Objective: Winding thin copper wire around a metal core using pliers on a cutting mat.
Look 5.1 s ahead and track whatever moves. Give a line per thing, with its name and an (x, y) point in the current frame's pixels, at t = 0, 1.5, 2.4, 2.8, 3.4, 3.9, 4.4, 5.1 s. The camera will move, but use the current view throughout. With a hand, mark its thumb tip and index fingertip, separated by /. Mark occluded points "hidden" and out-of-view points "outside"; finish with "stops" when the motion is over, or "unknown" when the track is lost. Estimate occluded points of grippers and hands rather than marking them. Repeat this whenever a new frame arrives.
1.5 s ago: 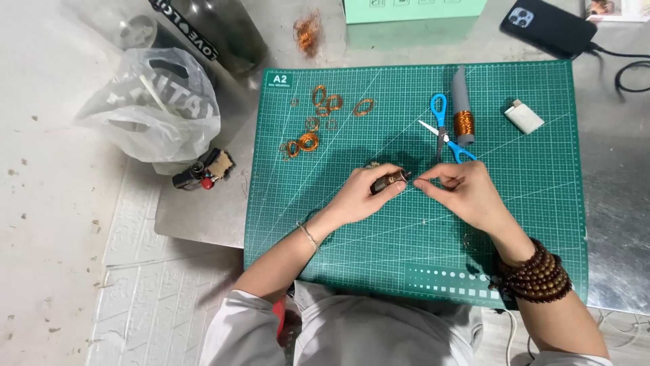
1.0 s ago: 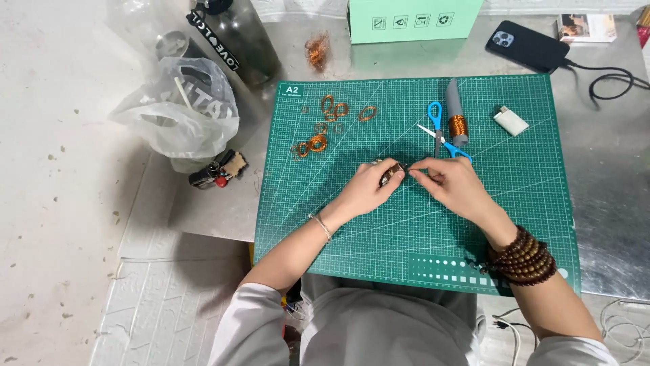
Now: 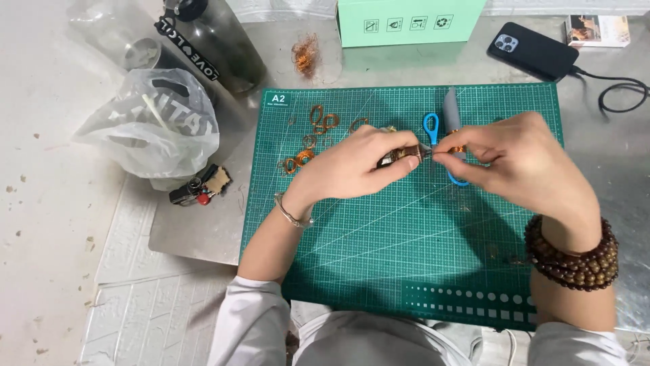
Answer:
metal motor armature with copper windings: (386, 160) (396, 172) (398, 177) (397, 179) (394, 175) (394, 167) (393, 162) (395, 156)
thin loose copper wire strand: (433, 155) (447, 171) (440, 178) (438, 177) (434, 176) (436, 167) (437, 160) (433, 157)
left hand: (420, 160)/(407, 169) (416, 184)/(420, 160) (415, 190)/(418, 167) (414, 192)/(416, 168) (412, 180)/(404, 172) (412, 170)/(406, 161) (414, 165)/(412, 153) (416, 160)/(419, 142)
right hand: (440, 163)/(435, 151) (451, 187)/(454, 176) (447, 187)/(451, 181) (446, 188)/(448, 178) (442, 188)/(440, 178) (441, 174)/(444, 169) (445, 169)/(445, 160) (439, 170)/(439, 158)

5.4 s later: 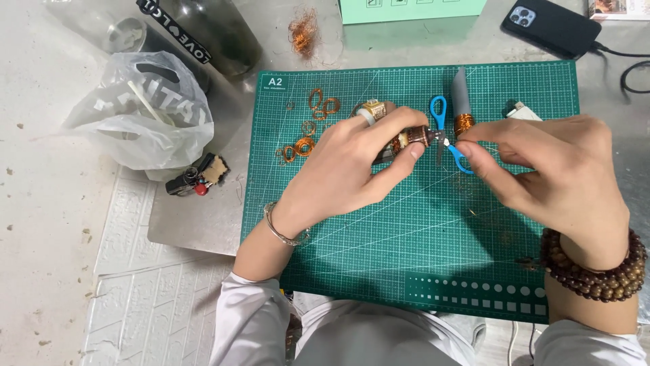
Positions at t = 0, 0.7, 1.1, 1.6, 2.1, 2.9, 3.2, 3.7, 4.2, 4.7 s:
metal motor armature with copper windings: (395, 145) (392, 143) (391, 143) (379, 110) (381, 87) (422, 94) (412, 118) (412, 131) (408, 129) (405, 103)
thin loose copper wire strand: (456, 141) (467, 135) (465, 132) (471, 116) (387, 139) (454, 105) (442, 119) (439, 132) (436, 136) (446, 103)
left hand: (419, 147)/(423, 129) (417, 145)/(423, 129) (418, 145)/(421, 128) (400, 110)/(418, 98) (380, 85)/(381, 32) (413, 110)/(393, 83) (414, 127)/(402, 111) (404, 111)/(422, 126) (429, 142)/(432, 135) (420, 111)/(422, 90)
right hand: (463, 154)/(468, 144) (473, 148)/(476, 133) (468, 143)/(475, 134) (477, 110)/(477, 112) (392, 141)/(387, 145) (458, 97)/(455, 114) (441, 119)/(449, 132) (438, 137)/(446, 146) (436, 141)/(447, 149) (454, 101)/(453, 102)

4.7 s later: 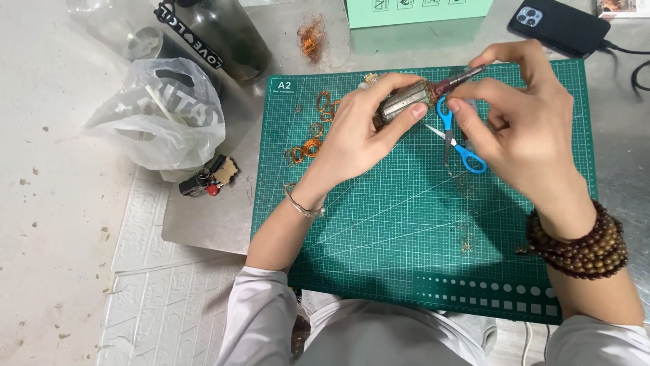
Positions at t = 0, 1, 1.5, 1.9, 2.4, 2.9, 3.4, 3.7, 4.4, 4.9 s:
metal motor armature with copper windings: (408, 101) (408, 99) (409, 104) (418, 127) (423, 143) (408, 90) (410, 98) (413, 99) (414, 97) (416, 103)
thin loose copper wire strand: (449, 100) (430, 113) (438, 115) (447, 112) (442, 122) (434, 115) (432, 119) (440, 114) (432, 111) (438, 113)
left hand: (423, 108)/(426, 87) (415, 105)/(427, 83) (410, 107)/(430, 84) (423, 132)/(444, 112) (435, 155)/(431, 126) (420, 99)/(414, 73) (411, 97)/(421, 84) (413, 101)/(423, 87) (425, 105)/(417, 76) (427, 106)/(425, 86)
right hand: (457, 97)/(457, 99) (431, 116)/(427, 119) (444, 115)/(435, 116) (446, 123)/(438, 120) (446, 121)/(442, 123) (436, 116)/(436, 125) (438, 117)/(433, 123) (444, 110)/(441, 120) (434, 109)/(432, 112) (439, 108)/(443, 127)

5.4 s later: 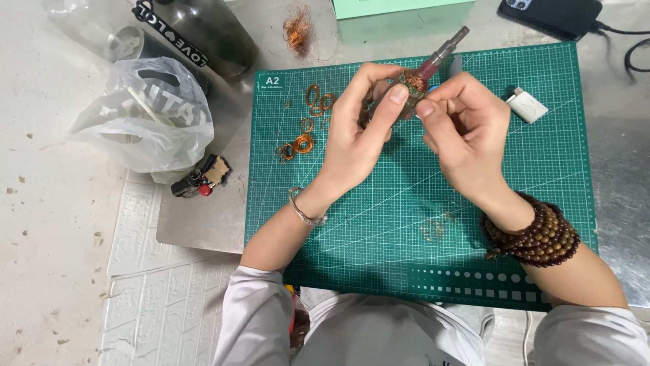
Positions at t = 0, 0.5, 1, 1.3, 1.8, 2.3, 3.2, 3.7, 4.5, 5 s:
metal motor armature with copper windings: (402, 94) (404, 102) (407, 99) (402, 102) (397, 94) (395, 91) (405, 104) (402, 98) (401, 105) (379, 85)
thin loose copper wire strand: (420, 104) (421, 108) (424, 109) (424, 111) (459, 98) (449, 101) (432, 106) (433, 110) (433, 118) (431, 120)
left hand: (401, 91)/(407, 82) (396, 90)/(414, 80) (401, 103)/(421, 87) (407, 107)/(413, 85) (393, 99)/(410, 70) (391, 102)/(406, 61) (403, 117)/(420, 73) (398, 109)/(415, 63) (401, 115)/(418, 71) (368, 94)/(388, 58)
right hand: (422, 100)/(427, 116) (424, 102)/(423, 111) (429, 104)/(426, 114) (428, 106)/(427, 112) (467, 90)/(469, 97) (455, 96)/(436, 57) (436, 106)/(440, 116) (435, 109)/(440, 123) (440, 114)/(439, 112) (438, 118)/(441, 111)

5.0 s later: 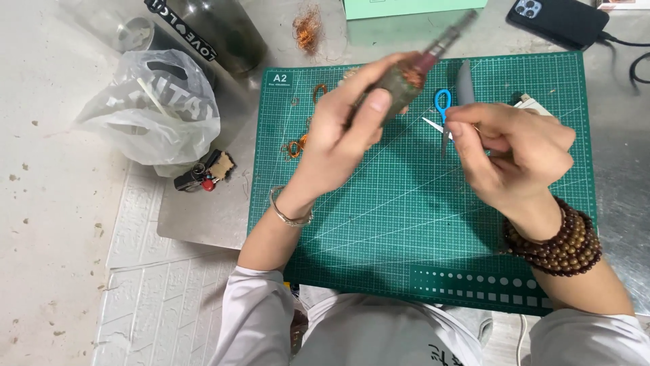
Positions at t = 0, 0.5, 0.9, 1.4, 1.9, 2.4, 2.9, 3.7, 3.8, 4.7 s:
metal motor armature with copper windings: (398, 85) (419, 106) (400, 93) (387, 119) (371, 119) (374, 100) (412, 80) (415, 118) (416, 118) (401, 125)
thin loose copper wire strand: (447, 122) (461, 117) (457, 110) (427, 115) (436, 108) (445, 93) (453, 100) (458, 123) (456, 123) (423, 121)
left hand: (387, 93)/(408, 58) (418, 116)/(436, 72) (422, 106)/(420, 88) (424, 118)/(421, 110) (400, 111)/(404, 116) (397, 103)/(387, 85) (430, 88)/(442, 46) (429, 133)/(446, 76) (429, 136)/(447, 77) (404, 131)/(419, 105)
right hand: (454, 120)/(457, 113) (469, 118)/(471, 117) (461, 115)/(464, 106) (436, 123)/(427, 120) (449, 110)/(441, 106) (448, 95)/(446, 96) (458, 98)/(464, 100) (459, 122)/(470, 111) (458, 126)/(467, 115) (424, 121)/(431, 122)

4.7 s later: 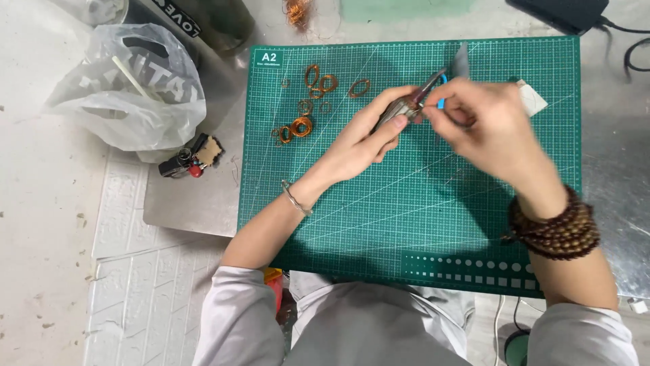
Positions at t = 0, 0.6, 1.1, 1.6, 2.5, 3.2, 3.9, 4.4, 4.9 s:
metal motor armature with copper windings: (401, 112) (386, 137) (390, 139) (389, 141) (389, 139) (388, 141) (386, 140) (392, 141) (392, 150)
thin loose copper wire strand: (424, 109) (400, 133) (404, 134) (404, 137) (406, 137) (404, 153) stops
left hand: (404, 119)/(419, 91) (388, 143)/(401, 123) (390, 148)/(402, 123) (392, 151)/(405, 128) (392, 147)/(403, 126) (390, 148)/(401, 129) (380, 138)/(400, 129) (396, 154)/(400, 127) (395, 157)/(402, 135)
right hand: (425, 108)/(432, 110) (409, 134)/(405, 129) (407, 138)/(408, 132) (411, 139)/(410, 134) (413, 141)/(411, 136) (408, 154)/(402, 157) (412, 147)/(406, 153) (412, 153)/(402, 151) (413, 153)/(407, 149)

